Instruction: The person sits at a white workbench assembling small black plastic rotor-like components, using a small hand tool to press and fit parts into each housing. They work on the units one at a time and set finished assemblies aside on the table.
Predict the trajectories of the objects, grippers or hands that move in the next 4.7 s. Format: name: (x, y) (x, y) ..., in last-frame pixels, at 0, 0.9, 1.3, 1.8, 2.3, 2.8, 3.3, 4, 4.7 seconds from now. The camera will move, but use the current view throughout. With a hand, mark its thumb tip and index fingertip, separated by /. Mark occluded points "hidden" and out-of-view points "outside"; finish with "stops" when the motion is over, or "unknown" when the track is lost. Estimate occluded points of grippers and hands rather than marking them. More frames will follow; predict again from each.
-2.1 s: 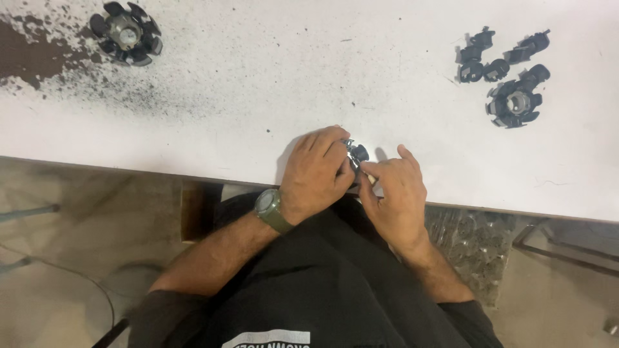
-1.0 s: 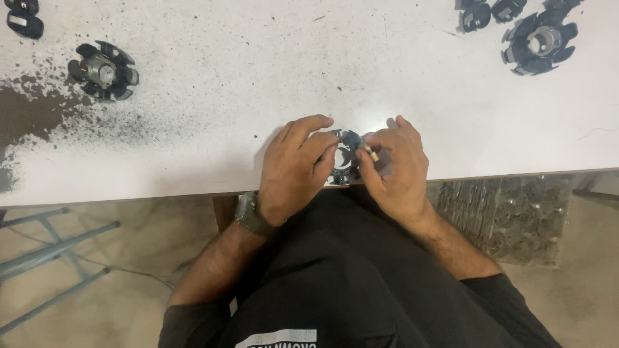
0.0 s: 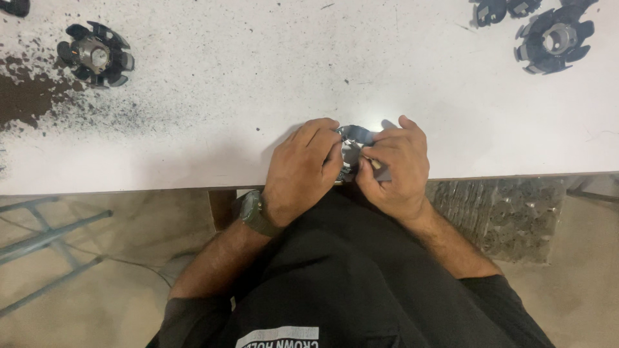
small blade with taped handle: (373, 162) (370, 155) (458, 93) (465, 106) (425, 128) (372, 140) (363, 144) (356, 154) (356, 152)
black spoked rotor with metal hub: (349, 155) (350, 149) (461, 56) stops
black spoked rotor with metal hub: (96, 55) (96, 55) (96, 55) (180, 76) (327, 139) stops
left hand: (338, 145)/(336, 136) (337, 152)/(335, 139) (259, 113)/(231, 83) (206, 132)/(105, 50) (348, 165)/(319, 83) (333, 145)/(324, 131) (334, 145)/(327, 134) (335, 147)/(330, 137) (327, 142)/(325, 132)
right hand: (364, 154)/(369, 149) (359, 148)/(363, 140) (455, 94)/(467, 88) (458, 116)/(476, 110) (423, 136)/(441, 128) (370, 142)/(380, 134) (360, 148)/(367, 139) (352, 152)/(354, 144) (352, 150)/(351, 143)

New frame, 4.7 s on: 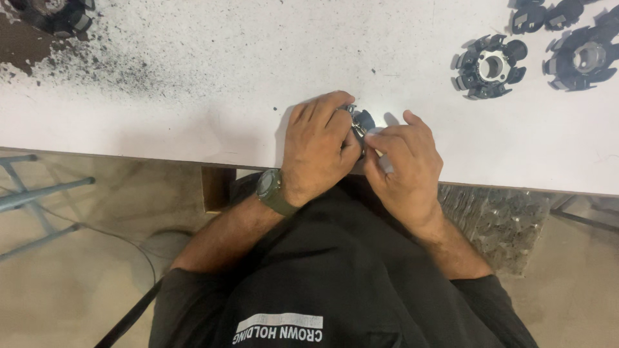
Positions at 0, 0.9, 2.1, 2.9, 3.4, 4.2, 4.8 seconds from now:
small blade with taped handle: (374, 148) (385, 136) (381, 151) (377, 152) (370, 150) (515, 126) (616, 163)
black spoked rotor with metal hub: (488, 67) (488, 67) (488, 67) (488, 67) (488, 67) (488, 67) outside
black spoked rotor with metal hub: (348, 131) (348, 131) (355, 142) (356, 143) (352, 144) (460, 104) (593, 84)
left hand: (345, 134)/(345, 125) (342, 127)/(338, 111) (339, 135)/(341, 123) (343, 135)/(340, 122) (336, 143)/(340, 127) (449, 143)/(484, 55) (588, 109)/outside
right hand: (370, 145)/(372, 139) (377, 133)/(387, 126) (370, 145)/(377, 140) (368, 146)/(373, 140) (362, 148)/(367, 140) (528, 138)/(531, 133) (616, 169)/outside

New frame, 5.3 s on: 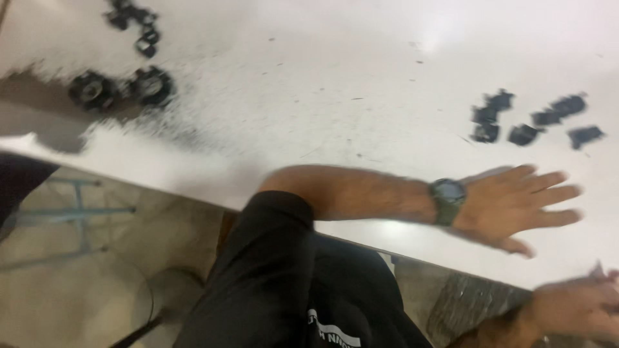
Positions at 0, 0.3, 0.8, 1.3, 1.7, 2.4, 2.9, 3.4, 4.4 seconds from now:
small blade with taped handle: (602, 274) (571, 243) (521, 195) (410, 206) (376, 217) (353, 221) (353, 218) (352, 223) (358, 208)
black spoked rotor with metal hub: (152, 86) (152, 86) (211, 108) (323, 197) (327, 199) (325, 202) (327, 201) (324, 203) (322, 206)
left hand: (544, 260)/(600, 208) (292, 198)/(294, 168) (231, 139)/(189, 71) (352, 224)/(335, 162) (332, 210)/(336, 193) (332, 211)/(330, 202) (335, 207)/(330, 201) (334, 207)/(331, 200) (319, 205)/(323, 198)

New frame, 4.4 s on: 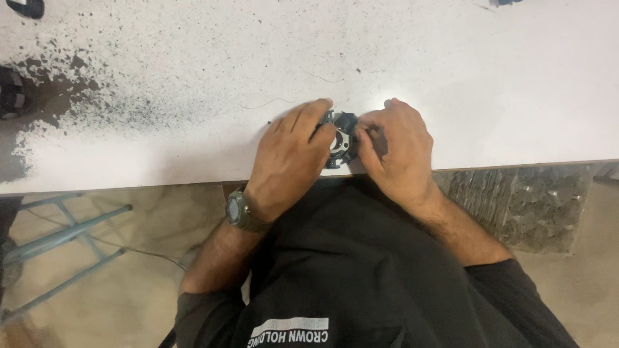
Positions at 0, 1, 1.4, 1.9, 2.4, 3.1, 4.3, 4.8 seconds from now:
small blade with taped handle: (370, 129) (364, 151) (361, 149) (353, 135) (460, 76) (427, 101) (373, 155) (369, 159)
black spoked rotor with metal hub: (336, 138) (337, 143) (335, 143) (335, 142) (525, 22) stops
black spoked rotor with metal hub: (7, 93) (7, 93) (7, 93) (7, 93) outside (313, 119) (342, 143) (340, 142)
left hand: (325, 139)/(327, 129) (327, 135)/(324, 125) (326, 138)/(321, 130) (334, 140)/(332, 123) (22, 67)/outside (340, 144)/(292, 70) (345, 152)/(336, 135) (339, 147)/(338, 137)
right hand: (362, 130)/(366, 122) (354, 146)/(357, 141) (354, 145)/(357, 139) (360, 141)/(355, 135) (467, 93)/(469, 87) (429, 107)/(438, 103) (365, 153)/(368, 146) (362, 155)/(365, 147)

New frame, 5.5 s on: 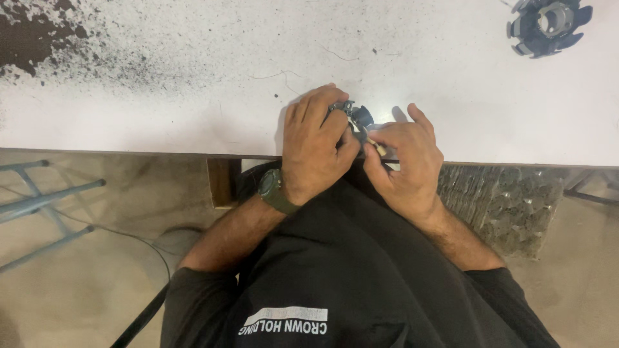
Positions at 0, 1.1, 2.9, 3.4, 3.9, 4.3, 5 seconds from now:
small blade with taped handle: (375, 145) (386, 134) (373, 145) (498, 74) (455, 78) (441, 83) (359, 122)
black spoked rotor with metal hub: (347, 128) (341, 131) (350, 135) (488, 14) stops
left hand: (345, 128)/(344, 123) (328, 119)/(318, 98) (336, 134)/(338, 122) (122, 43)/(71, 17) unknown
right hand: (369, 142)/(375, 135) (376, 133)/(384, 124) (363, 136)/(366, 130) (490, 87)/(501, 73) (454, 84)/(466, 78) (443, 88)/(453, 78) (356, 125)/(364, 113)

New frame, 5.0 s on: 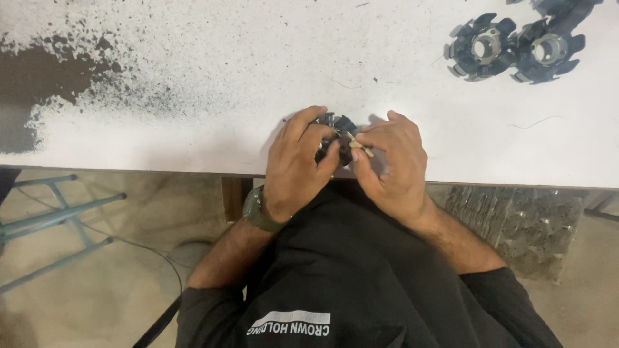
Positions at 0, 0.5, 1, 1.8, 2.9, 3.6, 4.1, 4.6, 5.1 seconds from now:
small blade with taped handle: (360, 146) (360, 151) (359, 148) (358, 148) (365, 133) (363, 137) (357, 151) (354, 151) (485, 116)
left hand: (336, 145)/(329, 134) (332, 146)/(329, 136) (335, 138)/(329, 134) (333, 136)/(329, 131) (332, 129)/(332, 116) (325, 132)/(328, 120) (322, 138)/(323, 129) (323, 147)/(324, 140) (332, 149)/(308, 88)
right hand: (357, 149)/(364, 138) (353, 149)/(356, 139) (352, 147)/(355, 139) (353, 144)/(352, 137) (361, 134)/(366, 127) (358, 139)/(360, 133) (349, 147)/(351, 141) (350, 146)/(348, 140) (481, 126)/(501, 119)

